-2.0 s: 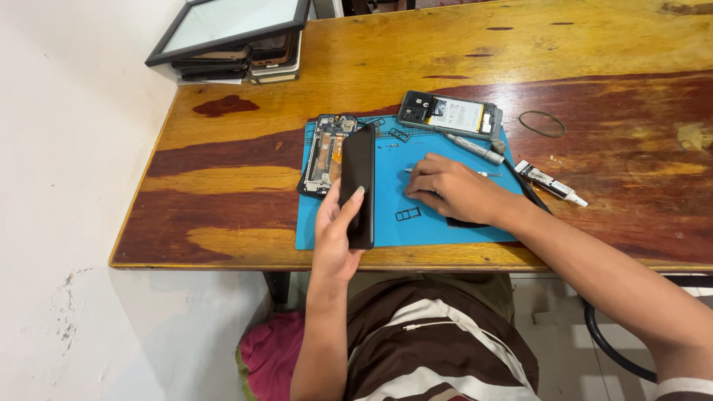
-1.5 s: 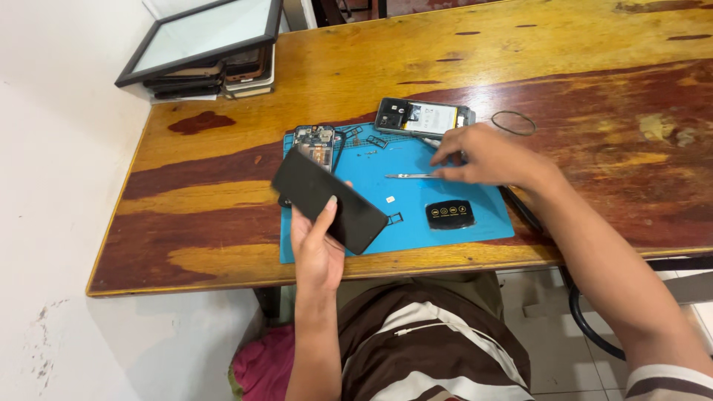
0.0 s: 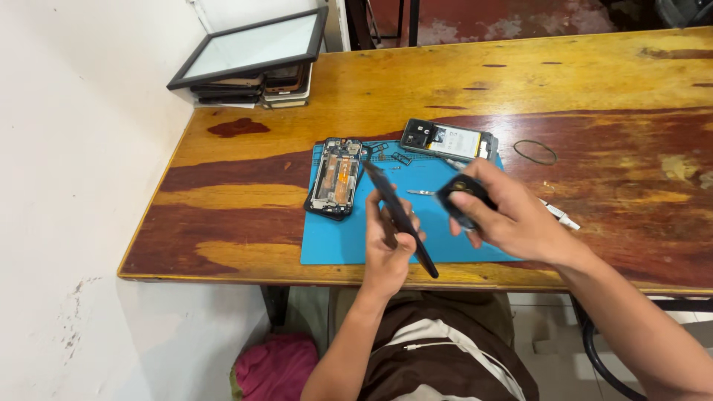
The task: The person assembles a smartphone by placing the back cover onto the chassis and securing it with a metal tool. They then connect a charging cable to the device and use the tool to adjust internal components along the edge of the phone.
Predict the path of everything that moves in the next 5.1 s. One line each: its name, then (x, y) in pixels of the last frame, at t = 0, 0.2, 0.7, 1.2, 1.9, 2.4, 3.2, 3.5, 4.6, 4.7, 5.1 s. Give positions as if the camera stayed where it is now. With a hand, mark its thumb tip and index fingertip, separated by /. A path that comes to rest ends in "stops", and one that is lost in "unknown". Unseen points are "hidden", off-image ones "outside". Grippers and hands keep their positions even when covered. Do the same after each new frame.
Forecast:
black smartphone: (400, 218) (404, 226) (400, 226) (397, 225) (398, 223) (400, 221) (396, 223) (401, 224) (400, 209) (399, 209) (403, 203)
black pry card with gold icons: (466, 199) (433, 199) (427, 207) (427, 212) (432, 206) (436, 199) (425, 208) (431, 220) (426, 262) (427, 262) (414, 290)
dark phone back cover: (398, 219) (401, 226) (398, 226) (395, 225) (396, 223) (398, 221) (394, 223) (398, 224) (398, 209) (398, 209) (401, 203)
left hand: (406, 238)/(390, 190) (403, 236)/(397, 196) (398, 228)/(397, 197) (397, 220)/(390, 196) (405, 218)/(392, 193) (409, 216)/(394, 191) (393, 212)/(386, 190) (392, 209)/(395, 191) (397, 199)/(404, 191) (396, 199)/(404, 192) (400, 193)/(404, 186)
right hand: (458, 199)/(460, 202) (417, 207)/(418, 219) (411, 210)/(412, 226) (409, 214)/(411, 214) (414, 207)/(418, 216) (418, 198)/(427, 219) (410, 199)/(421, 219) (416, 212)/(424, 226) (413, 254)/(417, 265) (415, 251)/(417, 264) (400, 282)/(407, 292)

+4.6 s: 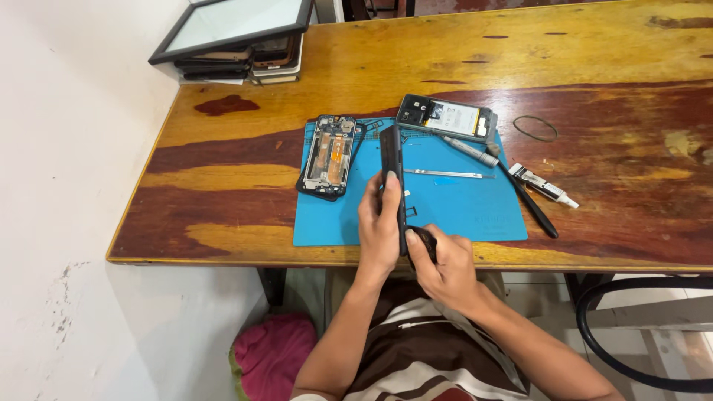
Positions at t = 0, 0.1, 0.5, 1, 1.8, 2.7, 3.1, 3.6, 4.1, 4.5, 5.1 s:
black smartphone: (396, 189) (395, 189) (398, 183) (397, 196) (399, 195) (398, 189) (393, 185) (400, 186) (406, 179) (405, 176) (392, 188)
black pry card with gold icons: (421, 243) (423, 243) (409, 271) (443, 207) (435, 198) (436, 226) (429, 248) (433, 258) (443, 258) (439, 252) (437, 231)
dark phone back cover: (393, 189) (393, 189) (396, 183) (395, 196) (396, 195) (397, 189) (392, 185) (400, 186) (406, 179) (405, 176) (392, 188)
left hand: (392, 179)/(400, 171) (391, 179)/(399, 172) (395, 173)/(400, 165) (391, 187)/(400, 171) (394, 186)/(398, 169) (398, 182)/(395, 166) (388, 178)/(390, 165) (404, 176)/(401, 167) (409, 170)/(406, 161) (414, 173)/(399, 154) (394, 180)/(394, 166)
right hand: (409, 235)/(412, 246) (411, 232)/(413, 245) (395, 263)/(402, 273) (443, 207)/(426, 195) (428, 194)/(417, 207) (421, 220)/(419, 225) (413, 233)/(416, 235) (419, 238)/(421, 243) (426, 239)/(427, 243) (420, 241)/(421, 248) (416, 238)/(419, 259)

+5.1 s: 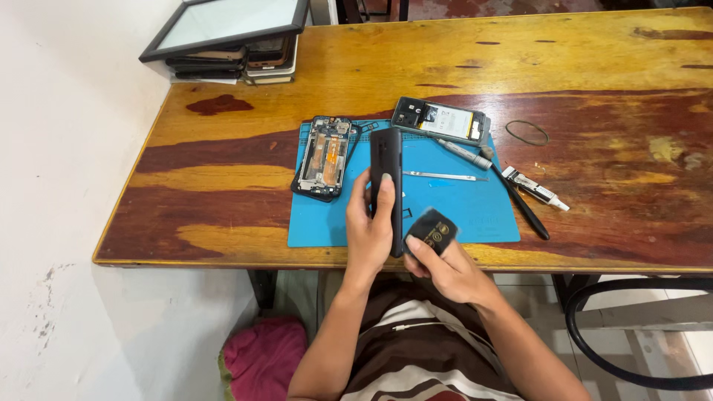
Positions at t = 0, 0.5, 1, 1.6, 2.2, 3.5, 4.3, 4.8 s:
black smartphone: (388, 189) (401, 188) (399, 185) (374, 179) (368, 180) (334, 221) (344, 216) (322, 189)
black pry card with gold icons: (431, 233) (423, 263) (414, 274) (413, 249) (412, 255) (406, 218) (419, 220) (404, 205)
left hand: (390, 182)/(389, 168) (398, 175)/(403, 172) (387, 176)/(403, 173) (369, 160)/(387, 171) (353, 161)/(380, 172) (311, 233)/(341, 182) (315, 226)/(354, 177) (292, 193)/(337, 154)
right hand: (411, 240)/(414, 261) (406, 253)/(411, 261) (402, 251)/(407, 251) (399, 236)/(407, 230) (405, 246)/(401, 235) (392, 217)/(395, 233) (410, 209)/(410, 226) (393, 196)/(393, 208)

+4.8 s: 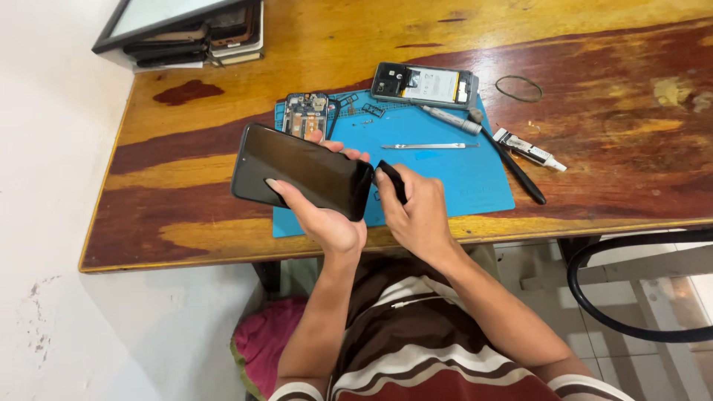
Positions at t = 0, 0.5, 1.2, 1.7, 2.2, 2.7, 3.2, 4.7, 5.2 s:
black smartphone: (303, 174) (308, 162) (329, 178) (309, 177) (330, 182) (383, 208) (334, 146) (340, 167) (318, 174)
black pry card with gold icons: (392, 182) (394, 181) (391, 190) (407, 177) (423, 175) (409, 155) (405, 173) (389, 160) (356, 177)
left hand: (270, 182)/(316, 135) (283, 162)/(325, 130) (295, 176)/(339, 148) (273, 163)/(317, 144) (291, 171)/(348, 152) (353, 182)/(392, 170) (343, 165)/(340, 153) (361, 175)/(338, 144) (339, 165)/(322, 154)
right hand: (380, 173)/(382, 186) (381, 175)/(385, 183) (385, 195)/(373, 186) (399, 174)/(390, 174) (409, 176)/(406, 174) (393, 164)/(384, 156) (388, 175)/(385, 175) (380, 161)/(389, 161) (357, 186)/(371, 187)

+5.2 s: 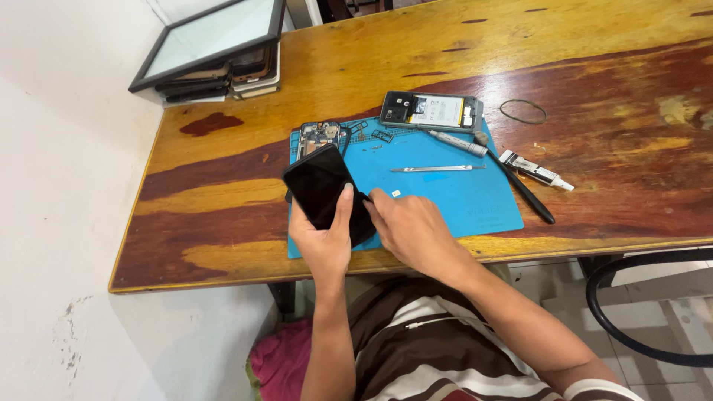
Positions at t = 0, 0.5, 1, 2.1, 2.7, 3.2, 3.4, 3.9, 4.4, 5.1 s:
black smartphone: (330, 197) (329, 198) (336, 196) (340, 191) (332, 197) (330, 206) (332, 206) (351, 210) (364, 216) (343, 219)
black pry card with gold icons: (367, 199) (385, 225) (412, 226) (411, 230) (391, 218) (396, 224) (401, 235) (422, 219) (439, 198) (429, 194)
dark phone back cover: hidden hidden hidden (339, 194) (332, 197) (330, 206) (332, 206) (351, 210) (364, 216) (343, 219)
left hand: (350, 189)/(333, 179) (335, 189)/(325, 179) (334, 187)/(331, 179) (350, 174)/(335, 173) (324, 209)/(320, 149) (299, 193)/(316, 170) (302, 191)/(315, 172) (321, 199)/(338, 181) (346, 209)/(354, 189) (357, 212)/(350, 183)
right hand: (367, 208)/(381, 209) (384, 233)/(394, 230) (401, 222)/(407, 229) (398, 224)/(406, 230) (366, 253)/(387, 186) (388, 233)/(397, 191) (391, 224)/(394, 213) (411, 205)/(411, 212) (428, 180)/(421, 197) (427, 191)/(421, 178)

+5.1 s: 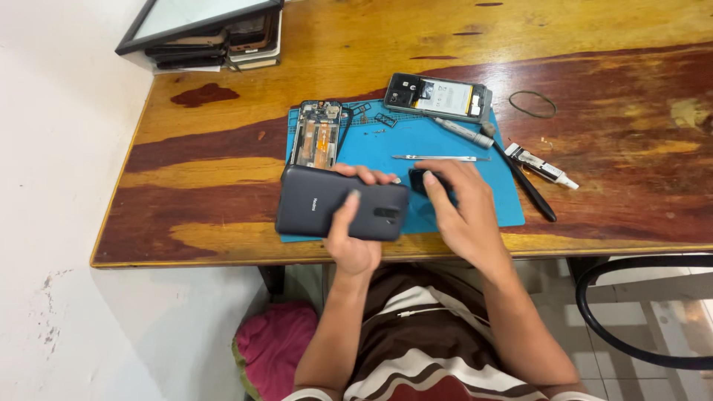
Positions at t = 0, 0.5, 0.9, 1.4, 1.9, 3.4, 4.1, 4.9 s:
black smartphone: (341, 205) (365, 162) (364, 157) (401, 157) (359, 159) (343, 190) (326, 204) (285, 229)
black pry card with gold icons: (430, 184) (418, 206) (429, 213) (441, 221) (421, 218) hidden (419, 200) (390, 152)
dark phone back cover: (341, 205) hidden hidden hidden hidden (344, 172) (350, 155) (324, 164)
left hand: (356, 199)/(350, 167) (377, 151)/(364, 146) (364, 151)/(359, 140) (382, 157)/(383, 135) (378, 153)/(351, 135) (358, 185)/(334, 159) (322, 206)/(328, 176) (285, 245)/(261, 186)
right hand: (429, 181)/(423, 167) (415, 219)/(399, 187) (409, 199)/(406, 173) (439, 160)/(415, 163) (410, 193)/(397, 170) (400, 202)/(388, 180) (403, 166)/(404, 158) (348, 129)/(352, 137)

